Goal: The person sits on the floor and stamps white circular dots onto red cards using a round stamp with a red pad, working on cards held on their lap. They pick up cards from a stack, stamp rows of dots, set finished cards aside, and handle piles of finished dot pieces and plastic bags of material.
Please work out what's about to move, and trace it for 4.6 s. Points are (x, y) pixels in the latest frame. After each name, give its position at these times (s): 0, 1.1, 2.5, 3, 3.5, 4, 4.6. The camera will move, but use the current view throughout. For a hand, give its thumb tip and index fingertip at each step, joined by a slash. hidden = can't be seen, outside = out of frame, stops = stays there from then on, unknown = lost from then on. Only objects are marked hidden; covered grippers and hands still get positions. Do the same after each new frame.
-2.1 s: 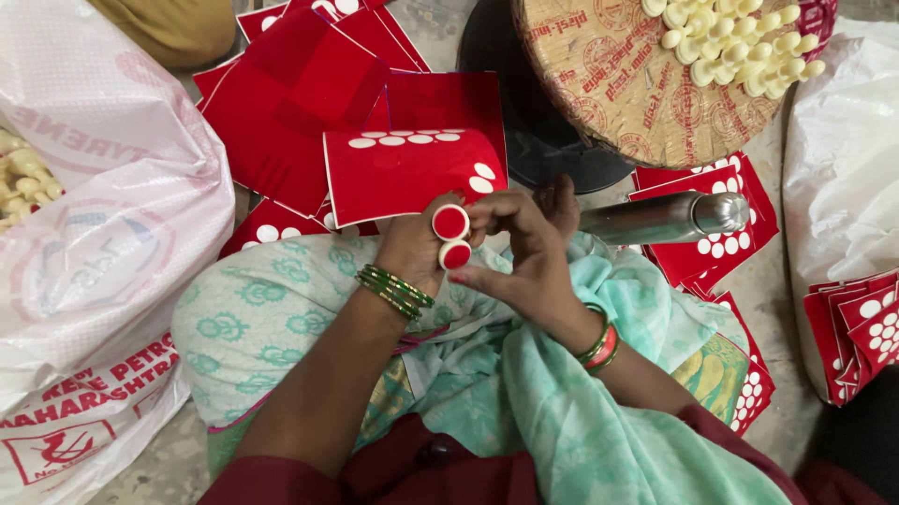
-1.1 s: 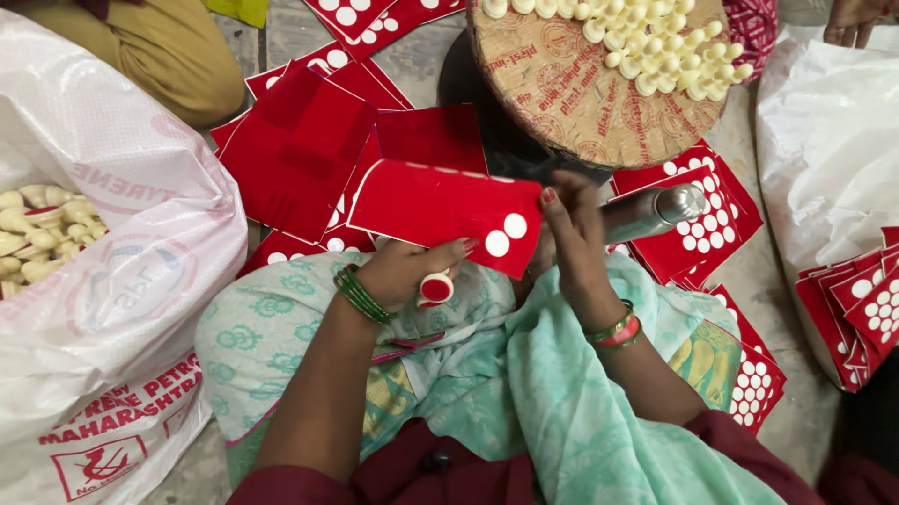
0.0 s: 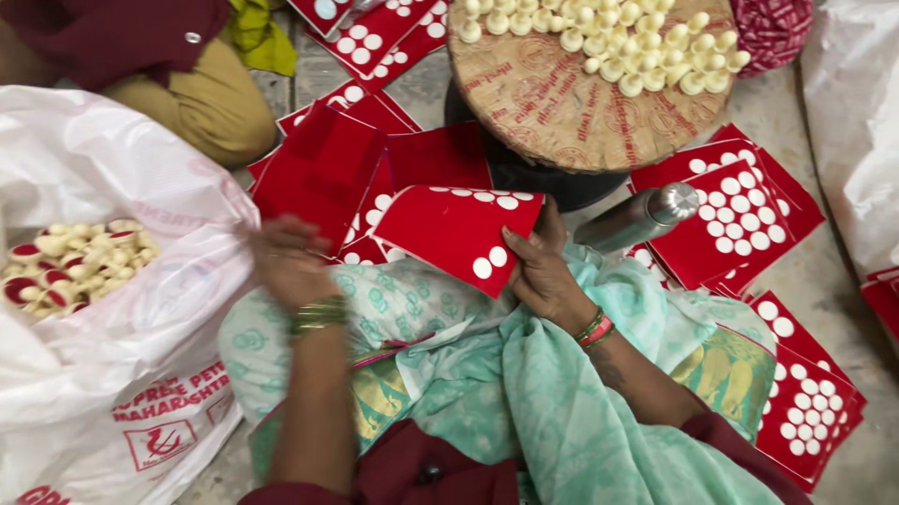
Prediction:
red sticker sheet with white dots: (458, 231) (472, 207) (465, 191) (463, 210) (456, 219) (457, 217) (468, 223)
pair of cream chess pieces: hidden hidden (427, 233) (415, 236) (414, 258) (414, 266) (422, 271)
left hand: (232, 228)/(276, 221) (457, 234)/(461, 217) (438, 214)/(451, 207) (435, 236)/(443, 240) (455, 265)/(426, 277) (459, 277)/(426, 284) (463, 284)/(433, 288)
right hand: (506, 230)/(505, 202) (574, 193)/(593, 174) (442, 240)/(439, 222) (517, 247)/(522, 230) (497, 249)/(506, 218) (476, 283)/(479, 243) (474, 295)/(471, 265)

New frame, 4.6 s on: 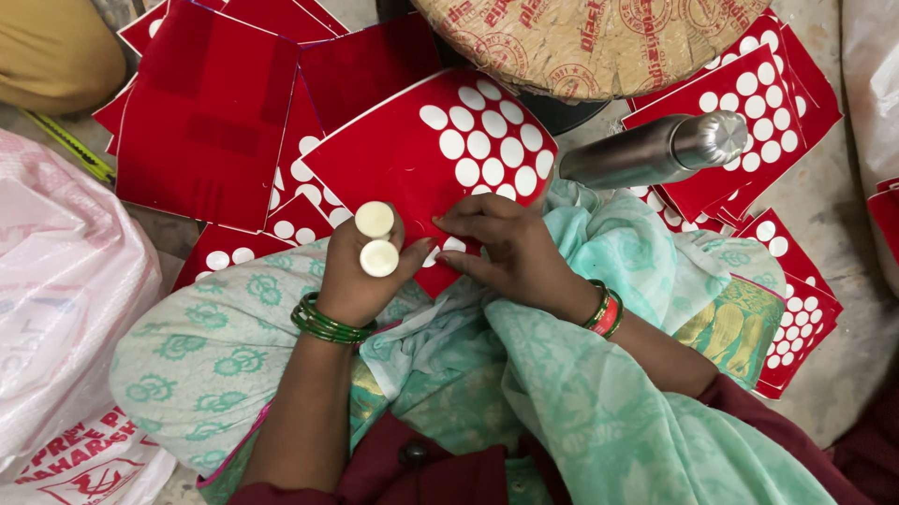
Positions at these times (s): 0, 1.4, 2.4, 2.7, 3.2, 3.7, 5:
red sticker sheet with white dots: (428, 168) (433, 194) (436, 178) (437, 176) (455, 168) (455, 167) (469, 166)
pair of cream chess pieces: (377, 238) (380, 248) (396, 251) (411, 253) (423, 243) (427, 250) (446, 253)
left hand: (430, 248)/(394, 259) (430, 268)/(400, 267) (441, 260)/(412, 264) (447, 251)/(432, 242) (452, 243)/(441, 234) (450, 251)/(447, 237) (456, 262)/(464, 235)
right hand: (445, 263)/(438, 226) (452, 276)/(447, 245) (465, 255)/(450, 240) (462, 258)/(452, 238) (471, 236)/(465, 229) (471, 246)/(465, 228) (496, 228)/(507, 229)

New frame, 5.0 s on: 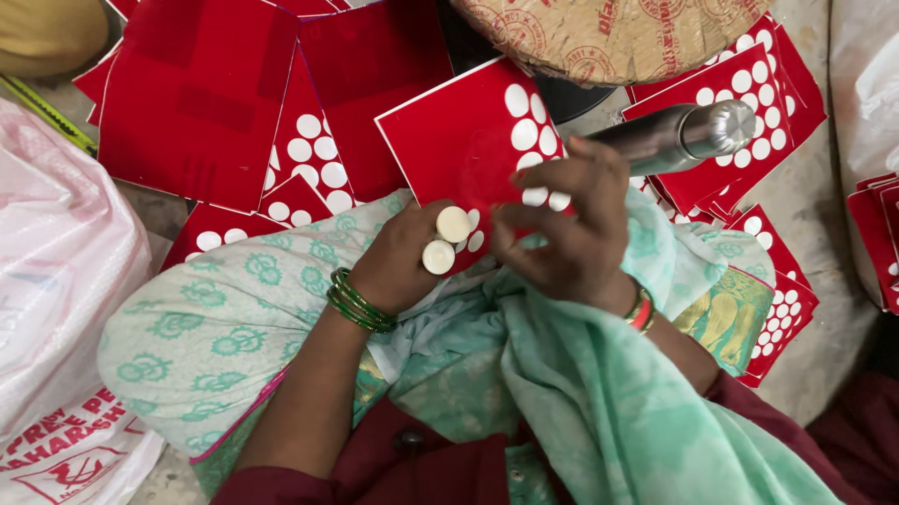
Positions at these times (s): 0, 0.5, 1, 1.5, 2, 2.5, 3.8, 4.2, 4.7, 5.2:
red sticker sheet with white dots: (471, 151) (489, 149) (491, 149) (486, 157) (474, 212) (459, 162) (422, 155) (411, 157) (418, 173) (417, 173)
pair of cream chess pieces: (445, 240) (449, 242) (444, 248) (443, 254) (426, 263) (369, 203) (365, 225) (359, 222) (359, 213) (377, 221)
left hand: (456, 249)/(465, 222) (459, 252)/(463, 221) (463, 259)/(459, 225) (451, 257)/(463, 234) (453, 273)/(463, 244) (413, 213)/(385, 221) (404, 209)/(378, 200) (392, 206)/(377, 184) (394, 204)/(382, 196) (394, 217)/(397, 196)
right hand: (502, 214)/(515, 213) (468, 234)/(482, 239) (486, 264)/(472, 247) (448, 237)/(438, 230) (445, 172)/(441, 110) (427, 83)/(458, 61) (431, 226)/(419, 177) (425, 219)/(404, 176) (426, 228)/(408, 190) (429, 211)/(415, 192)

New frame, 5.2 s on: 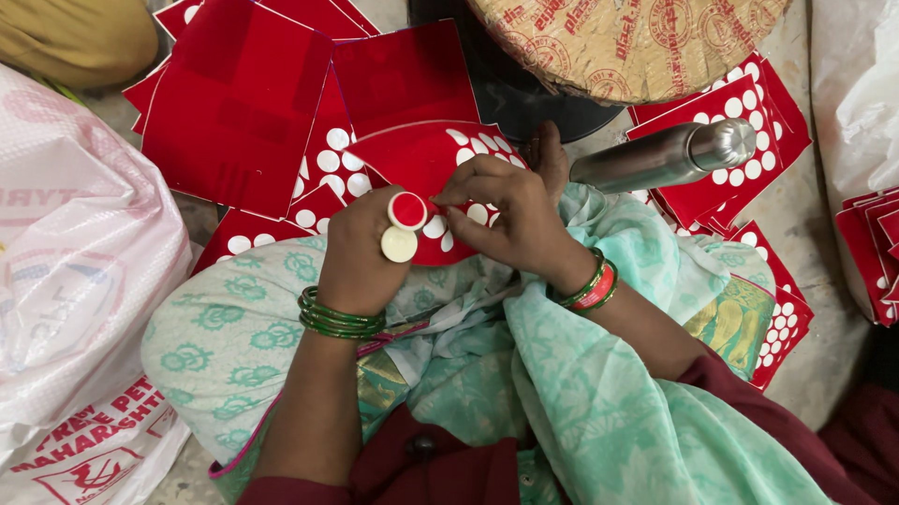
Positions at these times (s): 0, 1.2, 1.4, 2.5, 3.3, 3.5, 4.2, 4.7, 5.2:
red sticker sheet with white dots: (442, 182) (442, 171) (441, 171) (423, 153) (419, 156) (418, 153) (420, 152) (421, 150) (442, 163)
pair of cream chess pieces: (403, 227) (349, 192) (343, 175) (387, 202) (391, 207) (388, 201) (384, 200) (380, 197) (412, 211)
left hand: (419, 224)/(423, 204) (397, 190)/(381, 201) (387, 175)/(366, 186) (428, 211)/(405, 221) (434, 216)/(411, 223) (435, 213)/(410, 222) (435, 215)/(407, 218) (436, 208)/(404, 213) (446, 219)/(424, 218)
right hand: (452, 219)/(440, 200) (432, 242)/(428, 209) (421, 253)/(419, 214) (441, 246)/(443, 190) (444, 237)/(439, 200) (444, 234)/(439, 194) (445, 235)/(439, 193) (448, 232)/(442, 196) (483, 195)/(482, 197)

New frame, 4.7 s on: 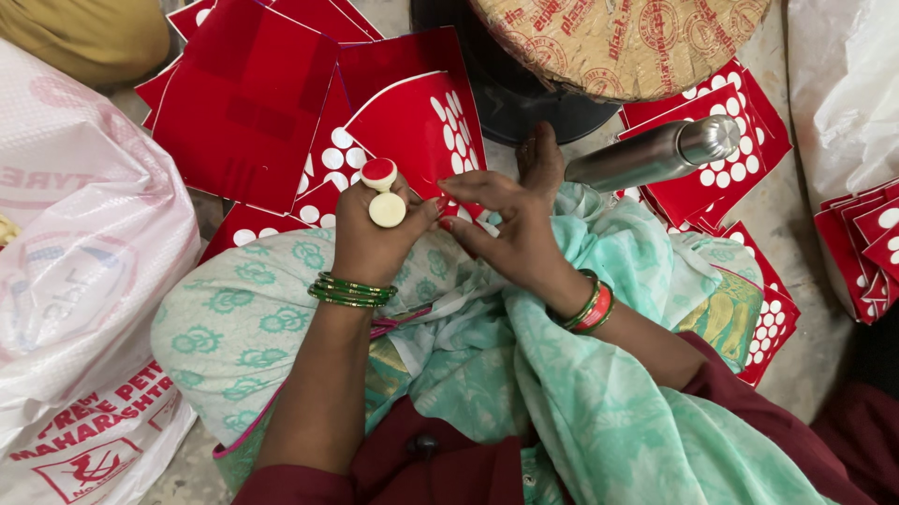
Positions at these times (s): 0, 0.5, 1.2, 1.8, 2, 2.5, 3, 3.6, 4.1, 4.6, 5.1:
red sticker sheet with white dots: (424, 147) (442, 160) (440, 147) (441, 147) (443, 146) (448, 145) (447, 145) (447, 147) (476, 136) (450, 186) (507, 170)
pair of cream chess pieces: (384, 192) (415, 207) (428, 211) (428, 211) (429, 213) (431, 215) (429, 215) (424, 213) (426, 221) (223, 182) hidden
left hand: (438, 203)/(407, 208) (447, 214)/(426, 213) (447, 222)/(449, 200) (446, 223)/(447, 205) (446, 226)/(447, 207) (448, 222)/(449, 207) (442, 227)/(446, 213) (449, 222)/(443, 202) (460, 212)/(443, 193) (253, 154)/(266, 156) (276, 146)/(257, 129)
right hand: (449, 226)/(443, 191) (484, 191)/(483, 192) (434, 232)/(451, 232) (436, 235)/(451, 237) (435, 238)/(449, 235) (440, 235)/(452, 233) (434, 242)/(438, 234) (431, 285)/(424, 219) (462, 255)/(477, 178) (480, 232)/(464, 194) (467, 209)/(470, 179)

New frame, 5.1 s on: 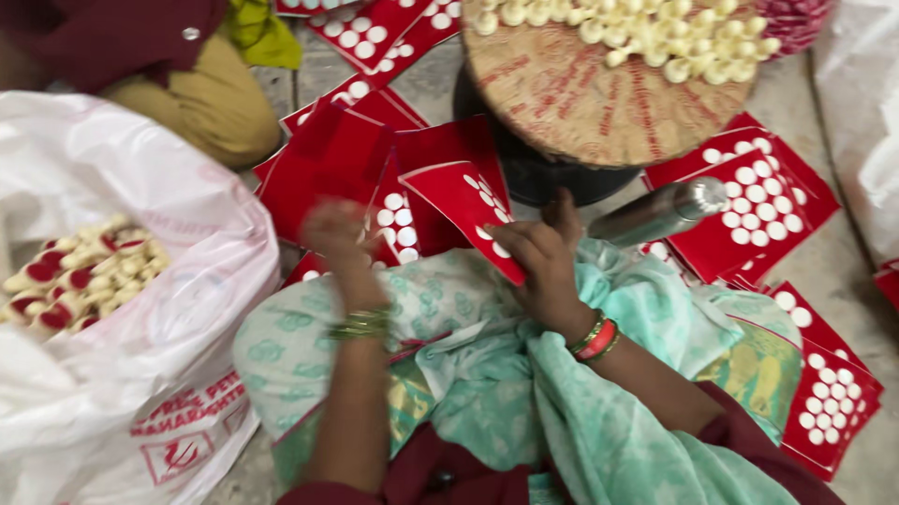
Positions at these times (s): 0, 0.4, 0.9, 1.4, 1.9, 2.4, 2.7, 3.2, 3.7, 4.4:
red sticker sheet with white dots: (471, 213) (479, 211) (452, 200) (469, 221) (469, 221) (469, 221) (469, 221) (470, 219) (473, 223) (470, 257)
pair of cream chess pieces: hidden hidden (641, 52) (491, 177) (451, 203) (430, 204) (432, 206) (427, 227) (436, 248) (456, 260)
left hand: (343, 208)/(331, 196) (437, 232)/(452, 218) (432, 223)/(442, 203) (434, 205)/(452, 222) (449, 226)/(459, 225) (436, 215)/(439, 248) (437, 216)/(452, 216) (446, 236)/(446, 224) (469, 253)/(434, 253) (480, 267)/(443, 259)
right hand: (493, 259)/(492, 233) (514, 242)/(517, 198) (641, 69)/(646, 33) (517, 174)/(496, 157) (472, 196)/(462, 175) (453, 222)/(452, 206) (469, 216)/(473, 194) (479, 182)/(481, 131) (490, 186)/(494, 152) (492, 277)/(495, 258)

